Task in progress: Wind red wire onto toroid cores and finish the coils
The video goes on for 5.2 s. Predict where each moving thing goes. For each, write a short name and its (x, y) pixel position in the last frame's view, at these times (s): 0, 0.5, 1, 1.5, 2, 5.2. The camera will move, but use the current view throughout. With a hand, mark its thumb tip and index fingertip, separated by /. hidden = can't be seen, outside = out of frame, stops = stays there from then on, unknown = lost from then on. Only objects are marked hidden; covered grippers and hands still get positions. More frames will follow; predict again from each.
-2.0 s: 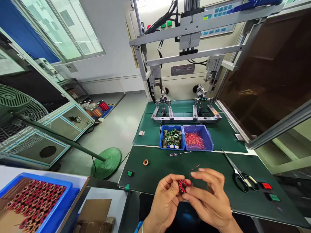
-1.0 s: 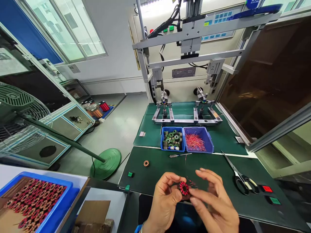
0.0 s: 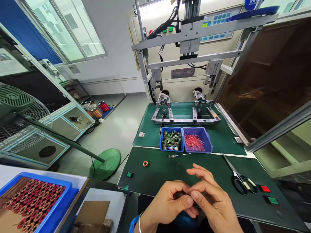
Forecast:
red wire-wound core: hidden hidden hidden (189, 161) (192, 150) (159, 186)
black-handled scissors: (236, 175) (236, 175) (236, 175) (236, 174) hidden (224, 172)
left hand: (196, 198)/(195, 204) (198, 198)/(201, 213) (201, 194)/(205, 207) (189, 154)/(190, 159) (196, 142)/(193, 149) (168, 194)/(161, 183)
right hand: (192, 189)/(190, 195) (195, 191)/(193, 198) (199, 187)/(197, 191) (244, 183)/(239, 179) unknown

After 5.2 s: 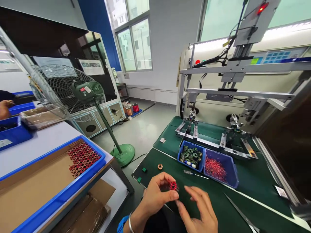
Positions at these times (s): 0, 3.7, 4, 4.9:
red wire-wound core: (173, 186) hidden outside outside

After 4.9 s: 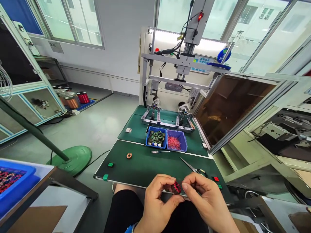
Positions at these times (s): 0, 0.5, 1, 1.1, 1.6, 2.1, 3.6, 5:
red wire-wound core: (176, 188) (178, 187) (179, 187) (178, 186) (178, 186) (179, 186) (177, 185) (237, 218)
left hand: (182, 196)/(175, 185) (184, 194)/(176, 184) (185, 194)/(177, 184) (184, 194)/(177, 183) (184, 193)/(177, 183) (185, 194)/(177, 184) (184, 194)/(176, 183) (246, 231)/(223, 206)
right hand: (182, 182)/(183, 193) (187, 180)/(188, 188) (187, 177)/(187, 182) (188, 176)/(188, 182) (188, 177)/(189, 183) (188, 176)/(188, 182) (179, 185)/(183, 193) outside

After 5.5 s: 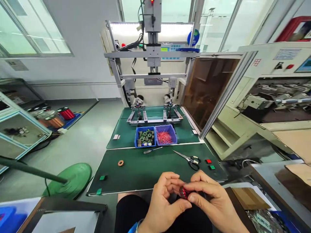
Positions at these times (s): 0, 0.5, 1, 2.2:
red wire-wound core: (184, 193) (170, 185) (161, 180) (160, 185)
left hand: (192, 206)/(178, 179) (172, 191)/(173, 180) (159, 182)/(162, 175) (163, 193)/(160, 178)
right hand: (190, 193)/(184, 189) (172, 182)/(171, 184) (166, 183)/(166, 179) (167, 184)/(163, 186)

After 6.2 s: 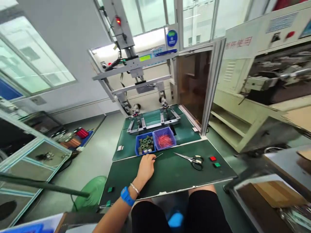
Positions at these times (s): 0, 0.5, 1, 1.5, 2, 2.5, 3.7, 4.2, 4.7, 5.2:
black-handled scissors: (191, 160) (191, 160) (191, 160) (191, 160) (191, 160) (191, 162) (184, 157) stops
copper wire-wound core: hidden (153, 178) (155, 181) (157, 186) (153, 176) (151, 165) (157, 168) (156, 169) (157, 171) (158, 170)
small screwdriver: (155, 157) (158, 166) (174, 190) (155, 188) (149, 183) (147, 173) (151, 175) (149, 177) stops
left hand: (153, 159)/(154, 158) (157, 165)/(158, 165) (179, 189)/(185, 193) (160, 189)/(165, 193) (157, 179)/(161, 181) (155, 169)/(156, 166) (162, 174)/(162, 172) (162, 176)/(160, 172) (163, 177)/(161, 173) (162, 174)/(160, 170)

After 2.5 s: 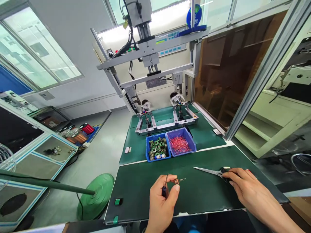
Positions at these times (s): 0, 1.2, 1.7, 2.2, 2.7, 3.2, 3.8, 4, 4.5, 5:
black-handled scissors: (218, 173) (225, 176) (225, 176) (225, 176) (225, 176) (225, 176) (225, 176) (225, 176) (225, 176) (218, 174)
copper wire-wound core: (176, 183) (192, 194) (190, 195) (193, 199) (189, 192) (195, 198) (196, 200) (196, 198) (193, 196) (182, 184)
small screwdriver: (165, 187) (174, 194) (172, 197) (173, 199) (172, 196) (182, 194) (178, 198) (177, 196) (178, 190) (169, 186)
left hand: (177, 184)/(177, 179) (193, 198)/(188, 191) (191, 198)/(186, 191) (194, 202)/(189, 194) (190, 195)/(185, 187) (190, 199)/(192, 193) (198, 205)/(192, 195) (197, 203)/(191, 195) (194, 198)/(190, 193) (184, 184)/(181, 180)
right hand: (231, 178)/(223, 176) (203, 187)/(202, 199) (201, 195)/(202, 208) (201, 197)/(202, 211) (217, 184)/(218, 193) (202, 194)/(199, 204) (200, 197)/(203, 210) (203, 196)/(205, 212) (218, 198)/(214, 210) (228, 177)/(220, 171)

